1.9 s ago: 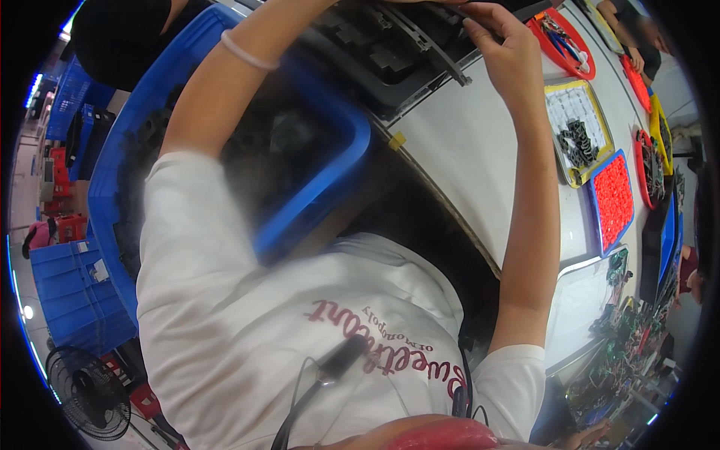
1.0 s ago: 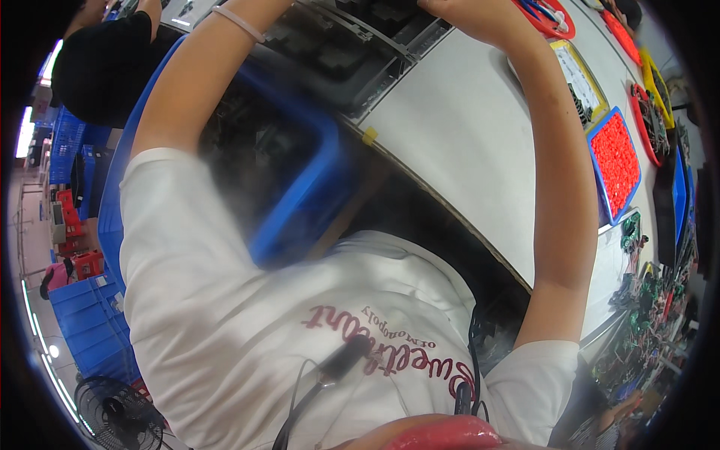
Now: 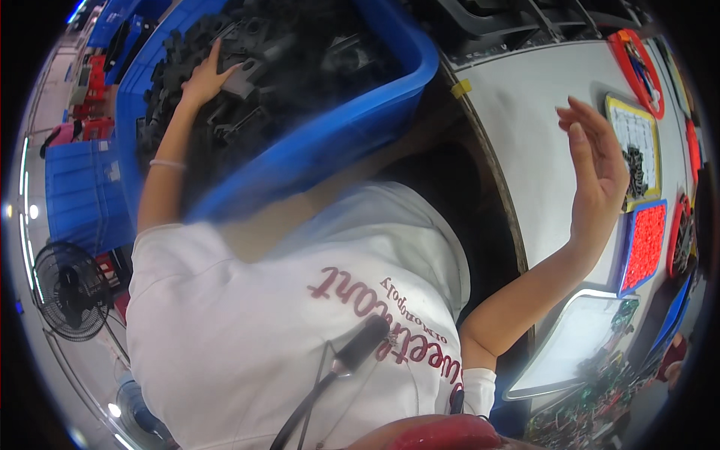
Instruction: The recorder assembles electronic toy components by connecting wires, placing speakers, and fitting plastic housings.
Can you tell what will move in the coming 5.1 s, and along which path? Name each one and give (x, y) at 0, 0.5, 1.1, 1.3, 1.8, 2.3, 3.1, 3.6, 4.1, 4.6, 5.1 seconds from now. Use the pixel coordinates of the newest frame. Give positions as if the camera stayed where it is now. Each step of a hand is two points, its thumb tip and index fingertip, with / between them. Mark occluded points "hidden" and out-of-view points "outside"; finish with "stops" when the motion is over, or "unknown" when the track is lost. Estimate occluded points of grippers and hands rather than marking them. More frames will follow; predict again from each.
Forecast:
black plastic housing with round hole: hidden hidden (216, 47) (267, 62) (576, 236) stops
small gray button holder: hidden hidden hidden hidden hidden hidden hidden (606, 261) (592, 247) (588, 249) (592, 245)
small red button: hidden hidden hidden hidden hidden hidden hidden (610, 263) (599, 254) (587, 246) (591, 241)
left hand: (238, 67)/(220, 41) (306, 70)/(308, 48) (211, 55)/(196, 48) (238, 77)/(230, 32) (527, 255)/(553, 254) (615, 165)/(617, 151) (636, 211)/(641, 201) (587, 258)/(606, 256) (584, 249)/(599, 235) (574, 237)/(591, 231) (575, 232)/(593, 223)
right hand: (576, 127)/(573, 104) (539, 148)/(534, 132) (541, 169)/(537, 154) (549, 184)/(541, 160) (586, 240)/(592, 227) (568, 295)/(590, 276) (635, 244)/(637, 241) (607, 272)/(622, 259) (576, 274)/(597, 257) (632, 251)/(636, 241) (641, 257)/(648, 249)

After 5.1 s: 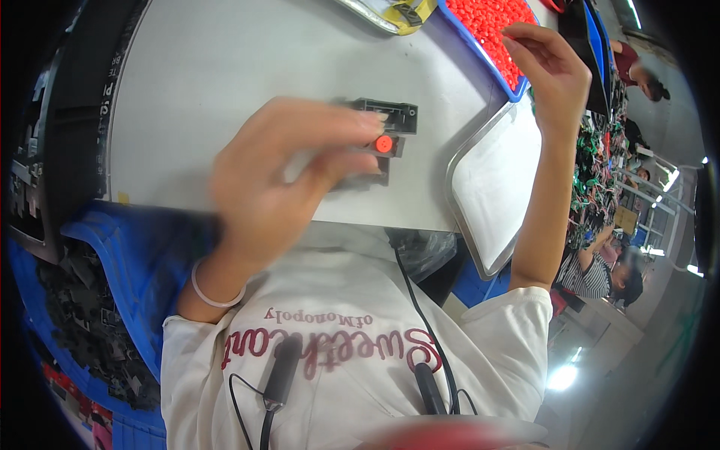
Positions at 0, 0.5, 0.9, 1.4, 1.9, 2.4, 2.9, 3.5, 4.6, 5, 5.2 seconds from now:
black plastic housing with round hole: (380, 121) (380, 121) (380, 121) (380, 121) (380, 121) (380, 121) (360, 127) (271, 146) (294, 197) (302, 214) (304, 211)
small gray button holder: (390, 146) (379, 154) (377, 149) (366, 138) (352, 138) (418, 142) (466, 148) (454, 157) (361, 201) (351, 200) (360, 205)
small red button: (384, 144) (378, 152) (377, 148) (373, 138) hidden hidden hidden (462, 154) (364, 202) (348, 203) (356, 208)
small red button: hidden hidden hidden (516, 5) (359, 137) hidden hidden (448, 158) hidden hidden hidden
left hand: (353, 154)/(356, 130) (354, 162)/(357, 137) (346, 156)/(350, 133) (352, 151)/(348, 117) (346, 147)/(340, 112) (361, 189)/(371, 182) (378, 195)/(374, 162) (278, 196)/(200, 89) (297, 271)/(295, 105) (312, 290)/(334, 136) (314, 289)/(342, 132)
right hand: (507, 44)/(508, 27) (504, 52)/(504, 44) (475, 9)/(476, 1) outside (383, 140)/(382, 108) (379, 194)/(368, 134) (477, 142)/(457, 121) (462, 164)/(454, 126) (380, 202)/(383, 199) (373, 216)/(368, 207) (382, 236)/(380, 215)

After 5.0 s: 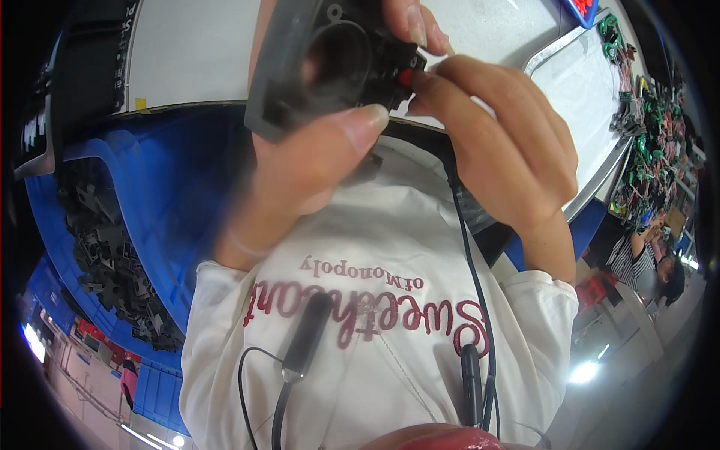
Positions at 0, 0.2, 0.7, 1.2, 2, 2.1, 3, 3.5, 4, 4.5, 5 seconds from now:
black plastic housing with round hole: (343, 73) (346, 71) (387, 80) (319, 48) (276, 48) (259, 52) (207, 68) (228, 98) (447, 62) (424, 75) (407, 95)
small gray button holder: (409, 74) (422, 80) (409, 63) (395, 45) (358, 45) (341, 45) (261, 67) (298, 136) (504, 122) hidden hidden
small red button: (406, 78) (417, 83) (409, 66) (400, 48) (361, 46) (345, 46) (268, 65) (305, 139) (507, 124) hidden hidden
small red button: hidden hidden hidden (387, 42) (347, 44) (330, 44) (253, 69) (283, 130) (490, 115) hidden hidden
wired assembly with green speaker, battery holder and gray arm: hidden hidden (672, 136) (626, 115) (652, 113) (569, 41) (488, 7) outside outside (407, 57) (401, 73)
left hand: (345, 158)/outside (349, 159)/outside (385, 161)/outside (316, 80)/outside (255, 81)/outside (235, 85)/outside (190, 119)/outside (230, 205)/outside (469, 95)/(512, 6) (464, 130)/(497, 87) (446, 156)/(540, 45)
right hand: (438, 104)/(433, 77) (450, 128)/(450, 86) (440, 117)/(451, 102) (629, 113)/(634, 109) unknown

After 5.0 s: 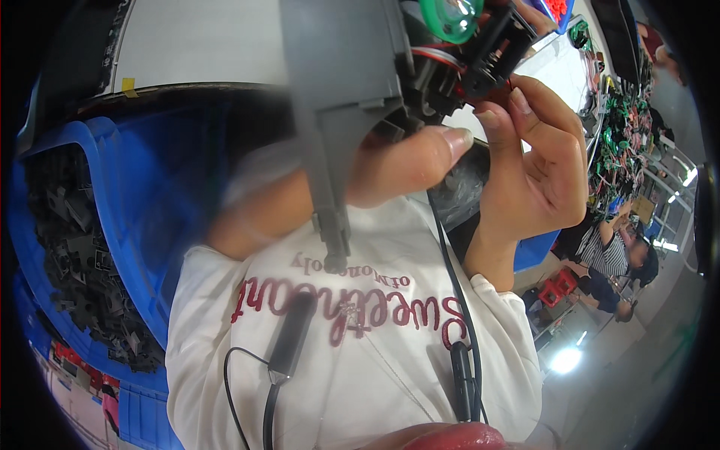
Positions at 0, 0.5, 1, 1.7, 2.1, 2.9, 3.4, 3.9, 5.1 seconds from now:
black plastic housing with round hole: (425, 79) (403, 82) (452, 133) (403, 59) (392, 59) (392, 62) (414, 101) (409, 97) (404, 133)
wired assembly with green speaker, battery holder and gray arm: (450, 51) (411, 38) (427, 161) (415, 101) (402, 108) (393, 115) (405, 169) (404, 167) (412, 140)
left hand: (457, 136)/(544, 44) (444, 127)/(483, 40) (391, 7)/(440, 20) outside outside outside outside/(429, 11) outside/(431, 9) (361, 16)/(473, 69)
right hand: (474, 101)/(505, 105) (448, 98)/(468, 76) (484, 51)/(507, 16) (517, 138)/(567, 76) (477, 125)/(503, 95) (415, 143)/(426, 133) (417, 167)/(449, 96) (376, 187)/(401, 84) (483, 87)/(499, 47)

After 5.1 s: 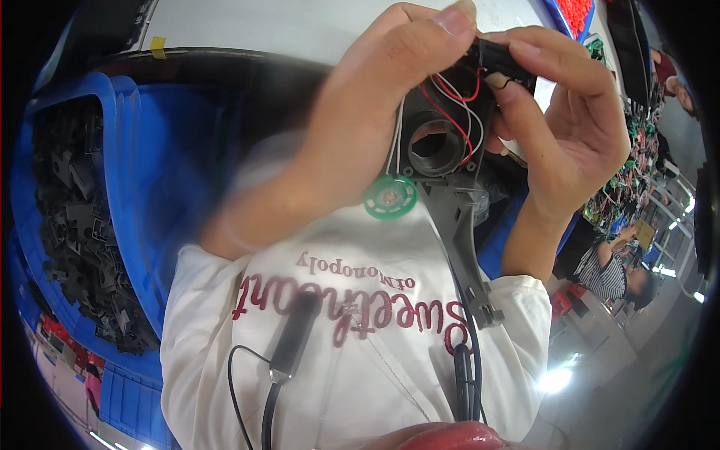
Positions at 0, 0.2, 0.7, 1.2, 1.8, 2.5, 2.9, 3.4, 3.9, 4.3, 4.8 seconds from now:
black plastic housing with round hole: (448, 112) (452, 121) (462, 136) (450, 123) (440, 98) (438, 90) (448, 50) (443, 80) (435, 70) stops
small gray button holder: hidden hidden (476, 65) (449, 51) hidden hidden hidden hidden hidden hidden hidden
small red button: hidden hidden (483, 67) (457, 51) hidden hidden hidden hidden hidden hidden hidden
small red button: hidden hidden (471, 56) (444, 42) hidden hidden hidden hidden hidden hidden hidden
wired assembly with green speaker, battery holder and gray arm: (450, 124) (455, 127) (472, 159) (460, 141) (446, 139) (441, 133) (468, 46) (460, 89) (467, 97) (455, 114) (451, 99)
left hand: outside/(512, 65) (442, 11)/(503, 74) (497, 39)/(489, 57) (470, 39)/(464, 47) outside/(487, 57) outside/(483, 36) outside/(492, 37) outside/(489, 32) (467, 20)/(441, 4) (463, 3)/(448, 8) (454, 2)/(450, 2)
right hand: (516, 86)/(535, 50) (511, 101)/(521, 72) (529, 131)/(538, 102) (488, 98)/(505, 76) (464, 85)/(490, 16) (451, 64)/(466, 4) (425, 230)/(407, 163) (523, 41)/(515, 16) (524, 113)/(506, 74) (472, 131)/(438, 82) (463, 116)/(472, 71)

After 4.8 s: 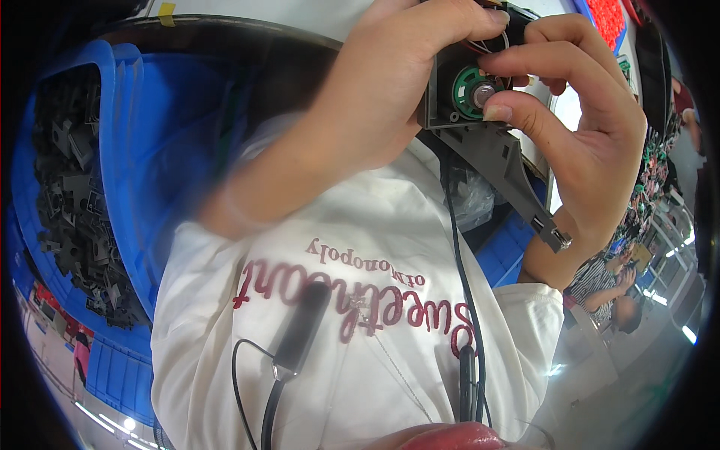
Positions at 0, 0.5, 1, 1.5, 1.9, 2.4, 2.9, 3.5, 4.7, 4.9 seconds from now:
black plastic housing with round hole: (467, 65) (459, 64) (461, 63) (455, 54) (453, 52) (436, 37) (445, 46) (446, 39) (448, 44) (451, 43)
wired assembly with green speaker, battery holder and gray arm: (478, 96) (470, 98) (459, 91) (453, 77) (453, 76) (443, 94) (450, 87) (450, 84) (453, 89) (456, 90)
left hand: outside outside (474, 15)/outside (419, 81)/(451, 52) (431, 89)/(468, 67) (409, 82)/(435, 63) (415, 88)/(440, 63) (415, 91)/(444, 61) stops
right hand: (489, 116)/(505, 70) (491, 100)/(508, 52) (489, 62)/(515, 26) (474, 51)/(499, 26) (477, 54)/(503, 27) (468, 69)/(457, 42) (484, 72)/(466, 40) (480, 73)/(467, 35) (475, 94)/(468, 58) (477, 110)/(465, 64)

